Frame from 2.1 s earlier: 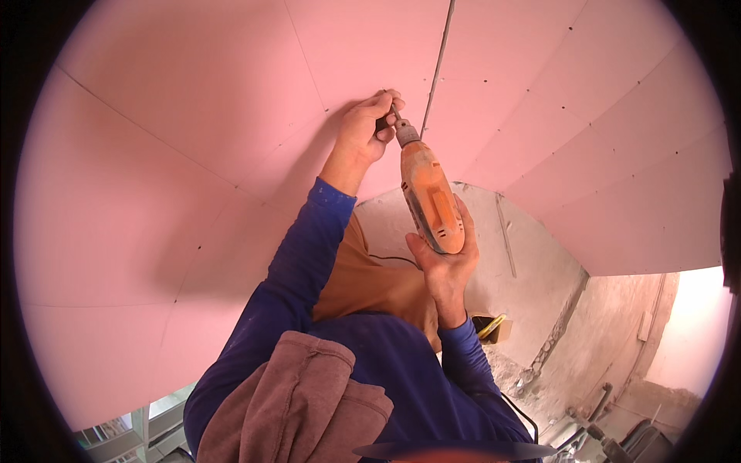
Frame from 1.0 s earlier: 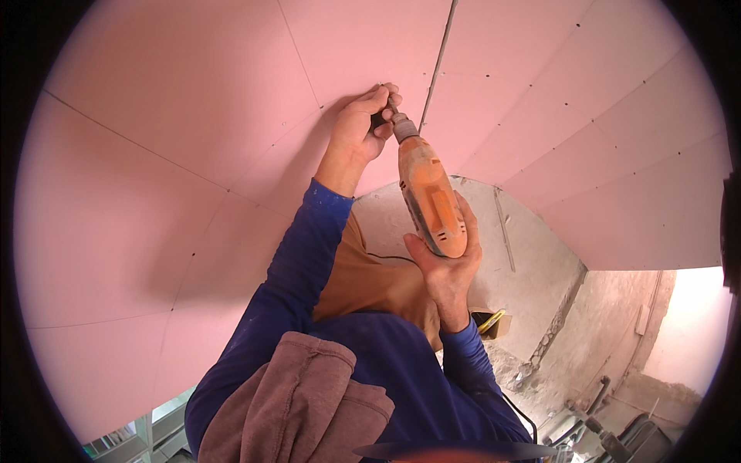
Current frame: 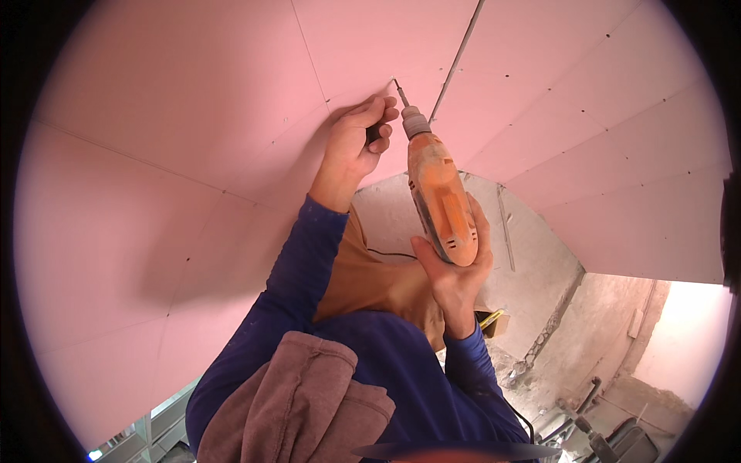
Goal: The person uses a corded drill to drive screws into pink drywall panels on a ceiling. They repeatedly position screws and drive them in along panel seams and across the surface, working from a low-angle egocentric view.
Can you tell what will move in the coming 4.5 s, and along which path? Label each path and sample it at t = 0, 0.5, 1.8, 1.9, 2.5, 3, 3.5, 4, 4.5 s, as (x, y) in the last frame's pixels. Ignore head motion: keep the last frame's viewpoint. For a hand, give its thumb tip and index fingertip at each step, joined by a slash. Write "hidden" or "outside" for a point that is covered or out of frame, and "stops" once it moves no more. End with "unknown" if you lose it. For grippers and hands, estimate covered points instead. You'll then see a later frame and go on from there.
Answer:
orange corded drill: (439, 194) (442, 198) (435, 187) (433, 186) (441, 196) (458, 239) (433, 263) (425, 273) (424, 273)
handful of black screws: (373, 133) (374, 137) (372, 142) (373, 142) (371, 139) (371, 136) (361, 227) (366, 231) (364, 218)
left hand: (376, 98)/(390, 102) (377, 100)/(392, 103) (377, 106)/(393, 110) (378, 105)/(393, 110) (377, 100)/(391, 108) (381, 107)/(387, 113) (364, 208)/(370, 210) (373, 212)/(379, 214) (374, 198)/(379, 201)
right hand: (418, 239)/(465, 193) (418, 244)/(467, 196) (418, 232)/(464, 183) (420, 230)/(463, 182) (426, 238)/(467, 195) (435, 279)/(475, 243) (416, 300)/(447, 262) (409, 308)/(435, 271) (408, 308)/(434, 269)

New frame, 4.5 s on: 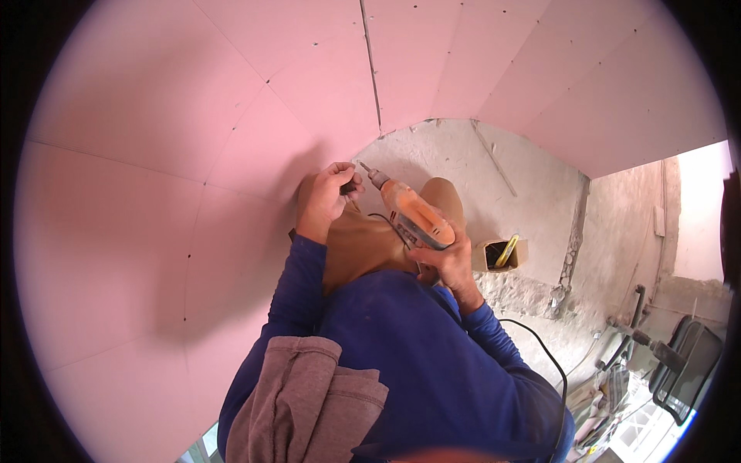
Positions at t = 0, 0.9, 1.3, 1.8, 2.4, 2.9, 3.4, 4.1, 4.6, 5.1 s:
orange corded drill: (417, 215) (424, 208) (408, 163) (398, 146) (401, 143) (403, 143) (400, 138) stops
handful of black screws: (347, 188) (334, 165) (362, 118) (358, 106) (351, 125) (350, 149) (345, 153) (335, 139) stops
black drywall screw: hidden (349, 152) (364, 94) (360, 82) (368, 78) stops
left hand: (349, 166)/(356, 167) (349, 144)/(351, 150) (368, 96)/(376, 99) (366, 84)/(373, 87) (357, 108)/(362, 105) (352, 135)/(356, 130) (346, 132)/(350, 129) (334, 119)/(338, 115) stops
right hand: (413, 254)/(427, 209) (427, 246)/(433, 201) (395, 195)/(416, 165) (383, 175)/(407, 147) (387, 171)/(410, 143) (388, 170)/(412, 141) (388, 165)/(411, 137) stops

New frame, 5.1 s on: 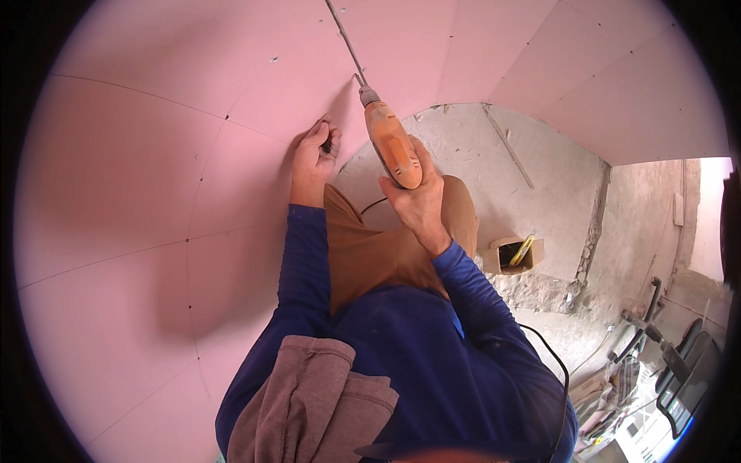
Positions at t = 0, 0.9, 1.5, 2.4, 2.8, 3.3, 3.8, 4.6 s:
orange corded drill: (391, 146) (385, 147) (394, 137) (421, 186) (422, 185) (424, 185) stops
handful of black screws: (326, 145) (326, 146) (332, 146) (338, 148) (339, 147) (339, 147) (342, 141) (349, 136)
black drywall screw: hidden hidden hidden (347, 131) (349, 131) (350, 130) (359, 128) (363, 126)
left hand: (325, 122)/(329, 117) (323, 125)/(329, 119) (330, 123)/(337, 121) (349, 132)/(355, 130) (351, 132)/(356, 132) (351, 133)/(356, 132) (356, 127)/(359, 125) (363, 125)/(364, 120)
right hand: (384, 179)/(410, 139) (379, 179)/(405, 137) (385, 174)/(411, 129) (426, 224)/(434, 177) (426, 223)/(434, 177) stops

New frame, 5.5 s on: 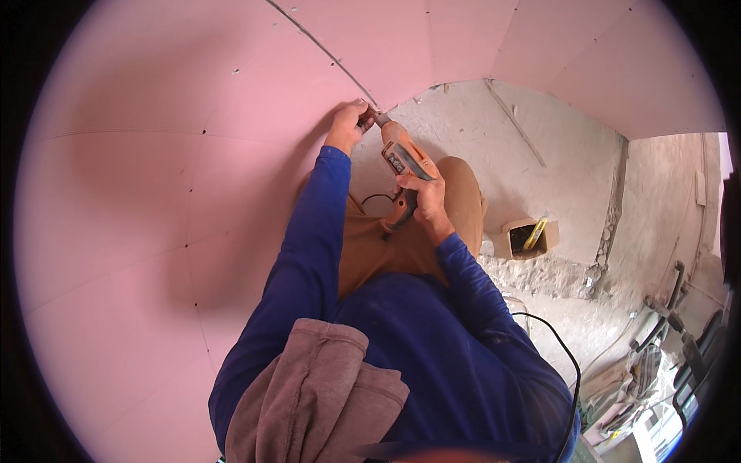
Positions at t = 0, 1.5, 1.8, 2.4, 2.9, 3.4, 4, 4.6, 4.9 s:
orange corded drill: (405, 156) (402, 155) (401, 152) (400, 145) (400, 147) (407, 148) (403, 144) stops
handful of black screws: (361, 120) (339, 140) (340, 139) (340, 136) (365, 143) hidden hidden hidden hidden
left hand: (364, 101)/(367, 101) (334, 115)/(341, 119) (337, 117)/(341, 119) (337, 113)/(342, 115) (366, 118)/(374, 125) (384, 116)/(387, 123) (384, 111)/(388, 118) stops
right hand: (399, 180)/(407, 153) (396, 176)/(403, 152) (394, 173)/(401, 148) (393, 164)/(401, 139) (399, 164)/(398, 148) (408, 160)/(403, 152) (406, 160)/(402, 151) (405, 157)/(402, 149) (407, 147)/(407, 139)

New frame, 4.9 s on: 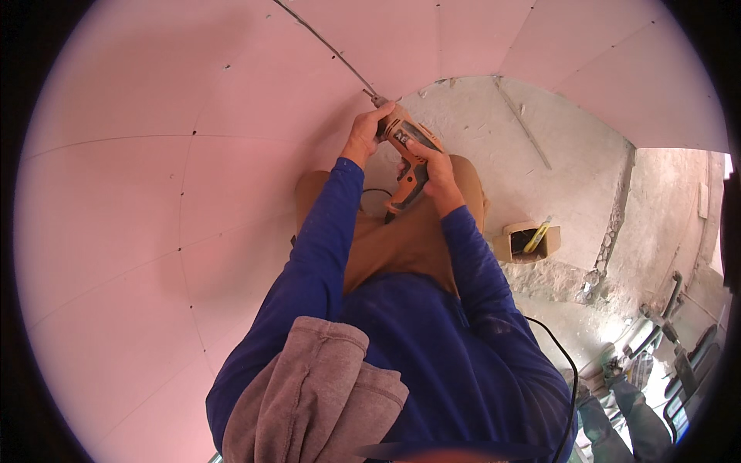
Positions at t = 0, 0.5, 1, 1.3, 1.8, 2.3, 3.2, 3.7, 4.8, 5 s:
orange corded drill: (410, 137) (410, 137) (411, 138) (411, 139) (409, 138) (409, 138) (434, 154) (447, 164) stops
left hand: (391, 102)/(394, 108) (392, 104)/(391, 108) (392, 105)/(392, 110) (393, 105)/(392, 110) (390, 104)/(391, 111) (391, 105)/(389, 114) (363, 87)/(365, 90) (365, 91)/(369, 95) (362, 87)/(367, 89) (363, 88)/(369, 89)
right hand: (409, 145)/(410, 135) (403, 154)/(418, 130) (405, 158)/(432, 157) (411, 153)/(418, 147) (409, 153)/(411, 148) (406, 163)/(408, 152) (432, 184)/(432, 166) (448, 194)/(441, 176) stops

